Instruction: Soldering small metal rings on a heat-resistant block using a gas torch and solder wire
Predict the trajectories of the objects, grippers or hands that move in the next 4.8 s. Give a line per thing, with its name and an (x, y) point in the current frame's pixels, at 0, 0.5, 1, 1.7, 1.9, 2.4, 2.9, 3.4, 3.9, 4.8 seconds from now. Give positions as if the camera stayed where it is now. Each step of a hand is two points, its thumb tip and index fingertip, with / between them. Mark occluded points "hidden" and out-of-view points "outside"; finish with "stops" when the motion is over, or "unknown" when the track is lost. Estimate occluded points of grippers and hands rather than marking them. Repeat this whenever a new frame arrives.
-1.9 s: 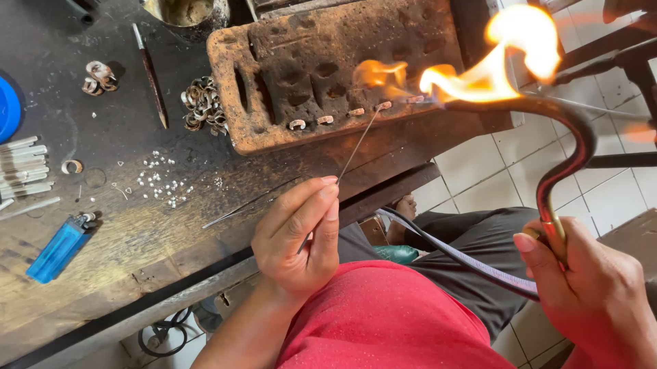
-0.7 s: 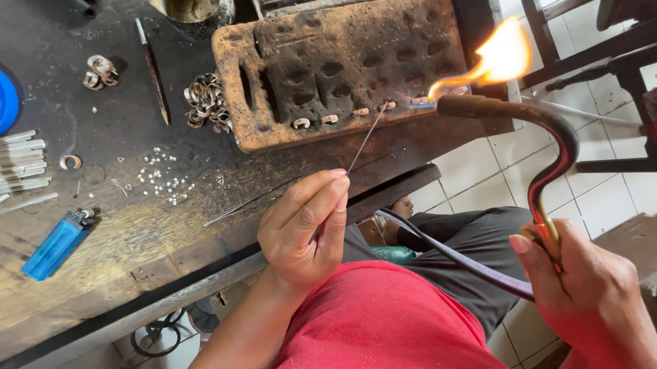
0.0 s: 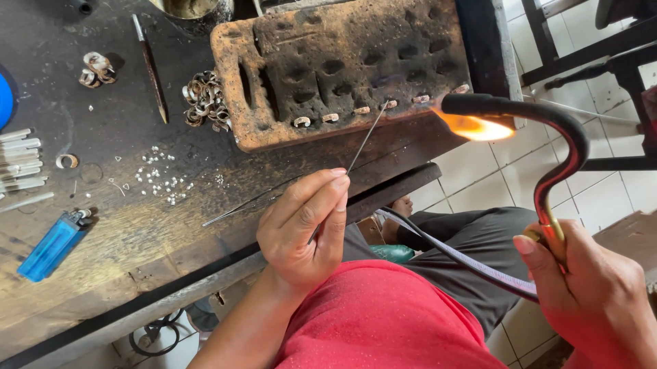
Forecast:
gas torch with curved neck: (575, 160) (586, 160) (588, 155) (570, 158) (565, 160) (575, 160) (559, 162) (558, 164) (588, 159) (575, 162)
right hand: (529, 246)/(539, 242) (531, 246)/(537, 243) (528, 247)/(535, 245) (521, 248)/(531, 251) (520, 248)/(530, 250) (525, 248)/(532, 247) (518, 247)/(527, 249) (517, 247)/(524, 246) (527, 245)/(534, 246) (522, 249)/(529, 250)

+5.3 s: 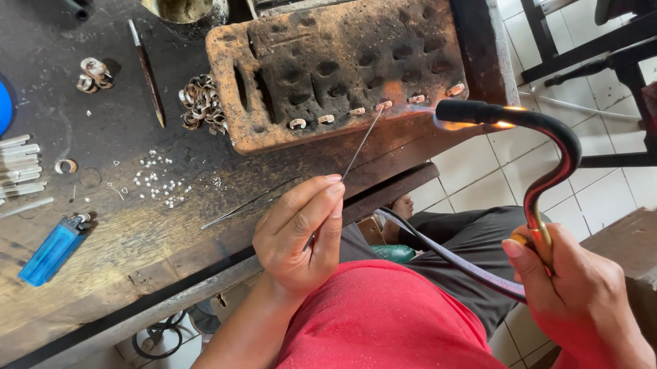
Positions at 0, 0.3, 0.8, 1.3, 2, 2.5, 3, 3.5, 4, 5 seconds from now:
gas torch with curved neck: (567, 166) (579, 162) (586, 156) (570, 161) (571, 162) (569, 162) (570, 161) (566, 163) (567, 163) (562, 167)
right hand: (517, 250)/(524, 251) (518, 249)/(524, 252) (517, 244)/(523, 247) (509, 246)/(514, 249) stops

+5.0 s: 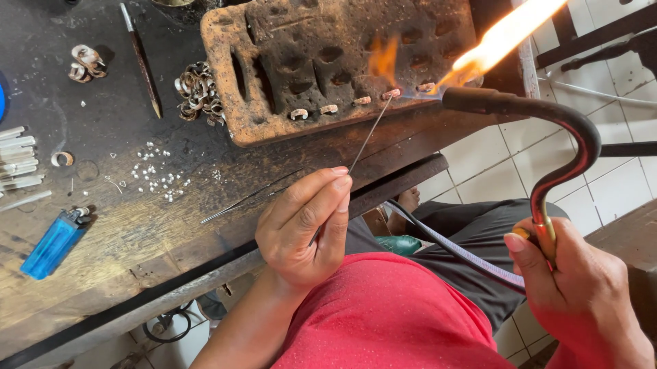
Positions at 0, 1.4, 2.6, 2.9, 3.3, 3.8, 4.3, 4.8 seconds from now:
gas torch with curved neck: (584, 159) (587, 158) (594, 154) (607, 138) (529, 126) (515, 131) (559, 140) (535, 141)
thin solder wire: (371, 133) (369, 135) (371, 134) (363, 134) (324, 152) (337, 149) (347, 154) (341, 151)
left hand: (344, 195)/(348, 183) (344, 195)/(347, 184) (341, 195)/(348, 183) (332, 200)/(336, 188) (297, 220)/(300, 208) (309, 220)/(312, 208) (317, 218)/(321, 207) (316, 213)/(317, 203)
right hand: (518, 241)/(526, 242) (520, 243)/(526, 242) (521, 239)/(525, 239) (518, 230)/(522, 229) (499, 222)/(512, 225) (494, 223)/(505, 226) (504, 231)/(504, 227) (492, 231)/(495, 227)

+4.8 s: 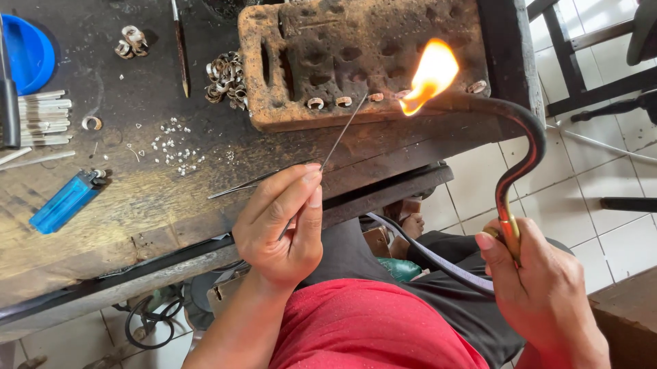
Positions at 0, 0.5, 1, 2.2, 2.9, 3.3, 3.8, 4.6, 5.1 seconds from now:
gas torch with curved neck: (533, 156) (537, 156) (570, 162) (554, 161) (554, 162) (570, 159) (542, 164) (559, 167) (548, 167)
left hand: (314, 188)/(316, 177) (317, 191)/(322, 179) (315, 191)/(320, 182) (321, 186)/(325, 175) (321, 185)/(325, 174) (316, 188)/(317, 177) (304, 197)/(309, 186) stops
right hand: (488, 241)/(491, 239) (490, 242)/(495, 247) (507, 252)/(509, 254) (495, 246)/(502, 248) (492, 244)/(501, 244) (503, 243)/(515, 255) (497, 255)/(503, 258) (503, 260)/(510, 260) (496, 260)/(501, 264)

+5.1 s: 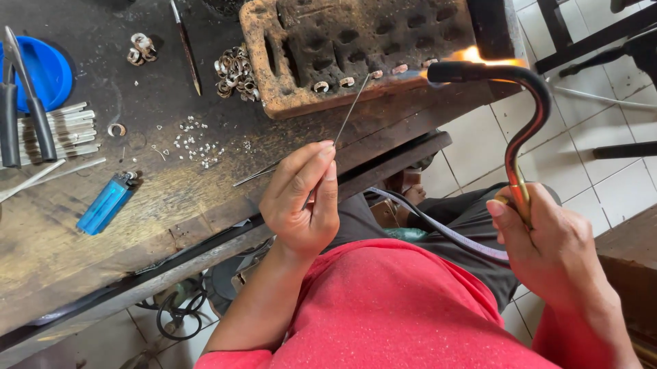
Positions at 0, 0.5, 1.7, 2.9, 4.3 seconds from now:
gas torch with curved neck: (538, 118) (555, 109) (603, 108) (541, 122) (534, 130)
right hand: (499, 208)/(503, 211) (500, 204)/(506, 208) (511, 201)/(517, 202) (492, 201)/(505, 207) (491, 206)/(499, 207)

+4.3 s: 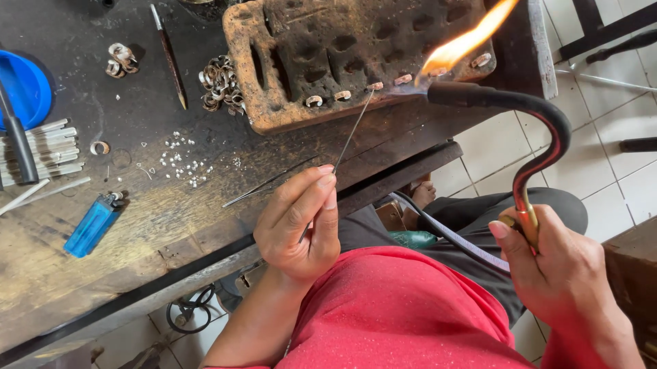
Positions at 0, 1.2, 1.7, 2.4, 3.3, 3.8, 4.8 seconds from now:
gas torch with curved neck: (556, 148) (564, 145) (537, 153) (608, 135) (541, 143) (553, 140) (544, 139)
right hand: (503, 231)/(513, 231) (506, 229)/(517, 233) (498, 232)/(517, 239) (529, 228)/(536, 225) (514, 230)/(531, 235) (517, 229)/(525, 226) (515, 226)/(532, 230)

